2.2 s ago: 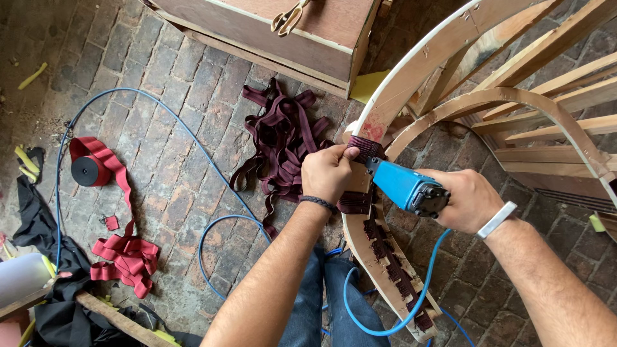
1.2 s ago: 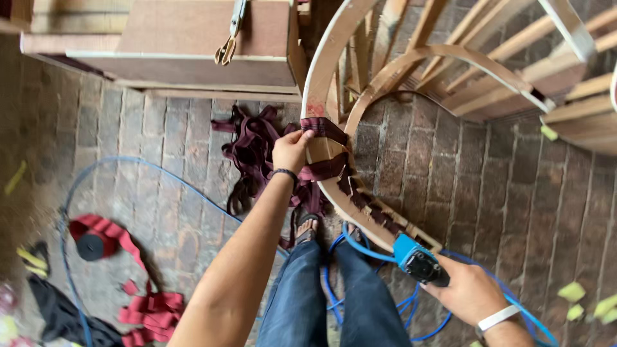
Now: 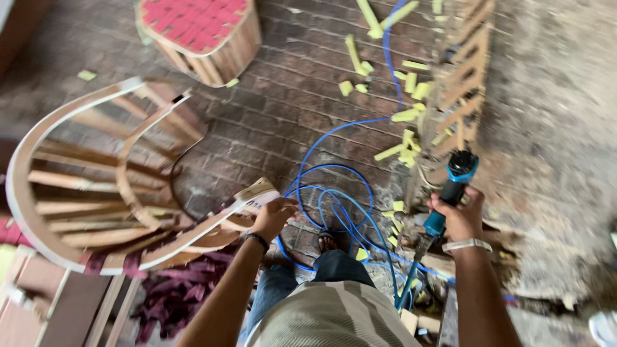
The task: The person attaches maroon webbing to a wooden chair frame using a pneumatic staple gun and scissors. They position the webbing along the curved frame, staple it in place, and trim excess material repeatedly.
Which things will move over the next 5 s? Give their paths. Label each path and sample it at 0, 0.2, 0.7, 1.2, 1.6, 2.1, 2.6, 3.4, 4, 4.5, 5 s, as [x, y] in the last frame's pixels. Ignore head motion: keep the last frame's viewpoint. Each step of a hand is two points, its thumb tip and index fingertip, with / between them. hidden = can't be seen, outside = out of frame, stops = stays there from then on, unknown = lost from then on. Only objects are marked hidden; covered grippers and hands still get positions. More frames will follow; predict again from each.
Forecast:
blue pneumatic staple gun: [452, 190] [416, 182] [291, 199] [110, 244] [68, 271] [76, 275] [34, 301] stops
brass-handled scissors: [24, 300] [24, 300] [24, 300] [24, 300] [24, 300] outside outside [121, 303] [116, 306] [108, 308] [108, 308]
maroon webbing strip: [178, 292] [178, 292] [178, 292] [178, 292] [178, 292] [178, 292] [178, 292] [185, 270] stops
left hand: [293, 209]/[296, 204] [281, 218]/[284, 213] [251, 281]/[252, 276] [202, 295]/[204, 290] [157, 304]/[160, 300] [115, 296]/[91, 305] [106, 320]/[120, 321] [122, 293]/[116, 298] [121, 294]/[115, 299] [121, 291]/[126, 298] [122, 293]/[113, 296]
right hand: [437, 202]/[460, 189] [409, 199]/[428, 178] [313, 212]/[301, 182] [162, 228]/[131, 230] [90, 268]/[92, 270] [103, 263]/[97, 275] [120, 305]/[115, 304] [195, 287]/[214, 288] [191, 288]/[210, 294] [183, 290]/[203, 298] [181, 285]/[202, 296]

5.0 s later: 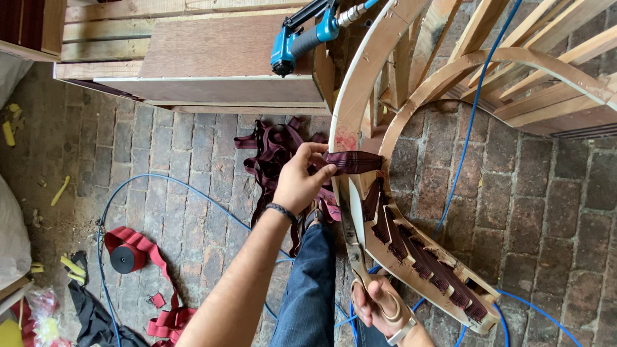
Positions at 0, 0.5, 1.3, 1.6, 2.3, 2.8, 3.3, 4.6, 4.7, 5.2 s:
brass-handled scissors: [355, 251] [349, 232] [355, 236] [355, 231] [352, 225] [389, 277] [376, 267] [286, 143] [266, 110] [262, 59]
maroon webbing strip: [345, 163] [344, 162] [340, 166] [337, 166] [329, 165] [347, 203] [338, 200] [299, 208] [305, 210] [315, 211]
left hand: [333, 165]/[323, 146] [336, 163]/[319, 151] [336, 165]/[318, 148] [333, 165]/[320, 154] [321, 171]/[322, 160] [335, 206]/[330, 198] [346, 208]/[342, 215] [262, 203]/[268, 214] [262, 199]/[265, 210] [265, 192]/[270, 197]
right hand: [381, 284]/[364, 302] [363, 268]/[347, 282] [371, 270]/[359, 289] [362, 264]/[358, 282] [348, 259]/[355, 276] [398, 312]/[402, 330] [394, 298]/[390, 311] [291, 183]/[290, 179] [271, 145]/[280, 142] [291, 94]/[283, 82]

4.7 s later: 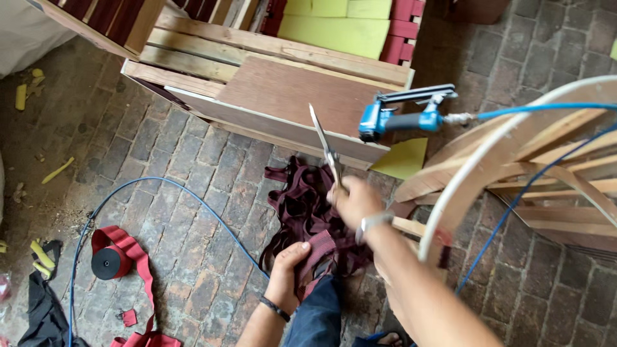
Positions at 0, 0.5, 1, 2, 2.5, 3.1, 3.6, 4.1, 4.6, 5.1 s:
brass-handled scissors: [332, 159] [336, 99] stops
maroon webbing strip: [318, 251] [318, 243] [313, 252] [309, 282] [335, 239] [444, 207] [533, 137] [479, 149] [468, 171] [476, 218]
left hand: [306, 243]/[307, 254] [303, 232]/[307, 238] [303, 241]/[308, 247] [288, 270]/[291, 276] [297, 249]/[301, 257] [432, 204]/[439, 178] [548, 126]/[540, 113] [513, 189]/[504, 184] [514, 201]/[542, 188] [504, 195]/[512, 174]
right hand: [329, 193]/[336, 191] [349, 145]/[344, 132] [348, 267]/[350, 260] [323, 256]/[331, 244] [553, 296]/[550, 234] [554, 244]/[518, 221] [608, 252]/[573, 224] [523, 217]/[524, 211] [504, 203]/[530, 171] [527, 226]/[532, 219]

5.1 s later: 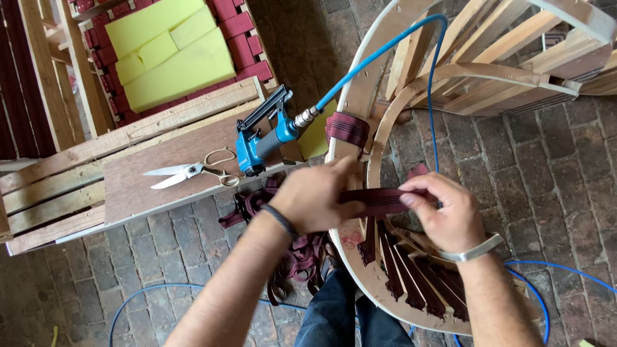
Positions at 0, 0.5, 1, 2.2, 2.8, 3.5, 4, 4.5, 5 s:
blue pneumatic staple gun: [263, 138] [263, 138] [266, 138] [425, 234] [397, 216] [393, 223] [390, 221] [389, 221] [383, 217]
maroon webbing strip: [378, 200] [339, 204] [339, 204] [313, 212] [315, 231] [328, 234] [323, 236] [329, 237] [332, 238]
left hand: [358, 207]/[356, 180] [317, 190]/[316, 188] [333, 269]/[335, 266] [325, 189]/[328, 183] [344, 202]/[342, 196] [358, 205]/[359, 204] [353, 196]/[348, 190] [359, 199]/[354, 196] [360, 201]/[353, 198]
right hand: [408, 199]/[408, 190] [400, 177]/[402, 162] [283, 150]/[265, 135] [438, 247]/[435, 225] [419, 233]/[408, 209] [409, 242]/[402, 215] [404, 237]/[401, 212] [403, 230]/[392, 208] [404, 226]/[390, 208]

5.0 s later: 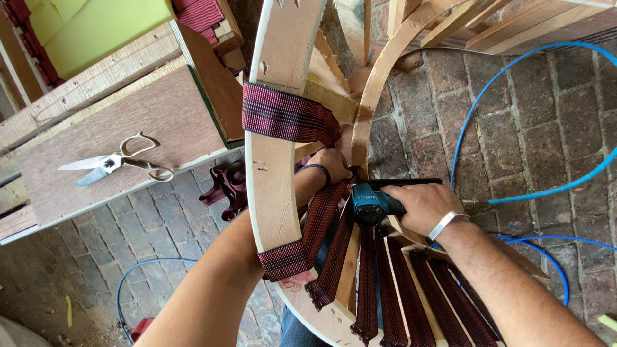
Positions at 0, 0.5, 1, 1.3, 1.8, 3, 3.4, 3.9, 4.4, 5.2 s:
blue pneumatic staple gun: [376, 201] [373, 199] [373, 193] [372, 192] [377, 200] [428, 252] [404, 201] [414, 187] [413, 177] [410, 183]
maroon webbing strip: [316, 224] [318, 224] [322, 228] [323, 229] [324, 229] [300, 205] [327, 266] [308, 178] [341, 234] [303, 206]
left hand: [351, 175]/[344, 170] [351, 175]/[342, 170] [351, 173]/[340, 169] [349, 171]/[341, 167] [353, 177]/[340, 168] [270, 198]/[291, 189] [307, 249]/[314, 238] [303, 185]/[272, 170] [333, 228]/[322, 204] [338, 191]/[336, 189]
right hand: [402, 214]/[385, 191] [399, 209]/[387, 193] [407, 204]/[385, 182] [405, 199]/[387, 182] [410, 210]/[389, 188] [444, 273]/[441, 235] [423, 222]/[417, 191] [414, 211]/[423, 189] [413, 207]/[421, 193] [409, 210]/[421, 197]

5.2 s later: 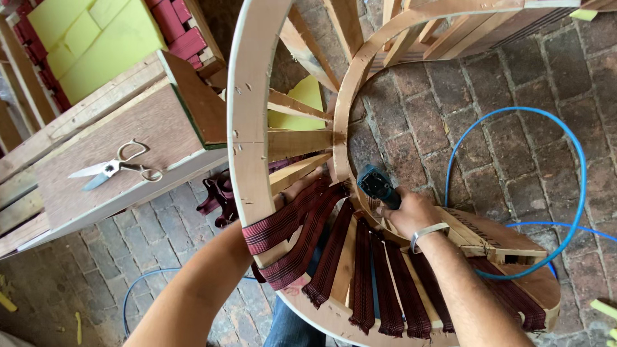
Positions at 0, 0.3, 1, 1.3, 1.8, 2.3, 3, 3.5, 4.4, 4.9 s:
blue pneumatic staple gun: [379, 187] [377, 186] [373, 150] [370, 157] [366, 152] [355, 153] [358, 190] [353, 185] [353, 198] [351, 191]
maroon webbing strip: [289, 216] [292, 218] [311, 216] [321, 207] [322, 214] [320, 218] [315, 230] [322, 235] stops
left hand: [321, 200]/[320, 199] [336, 187]/[337, 183] [330, 185]/[337, 164] [329, 192]/[333, 175] [330, 192]/[334, 192] [335, 179]/[332, 179] stops
right hand: [378, 211]/[390, 200] [375, 211]/[390, 198] [362, 176]/[364, 173] [360, 176]/[362, 175] [354, 178]/[360, 172] [348, 179]/[360, 171] [384, 201]/[363, 180] [380, 194]/[365, 178] [380, 208]/[372, 195] [377, 201]/[371, 192]

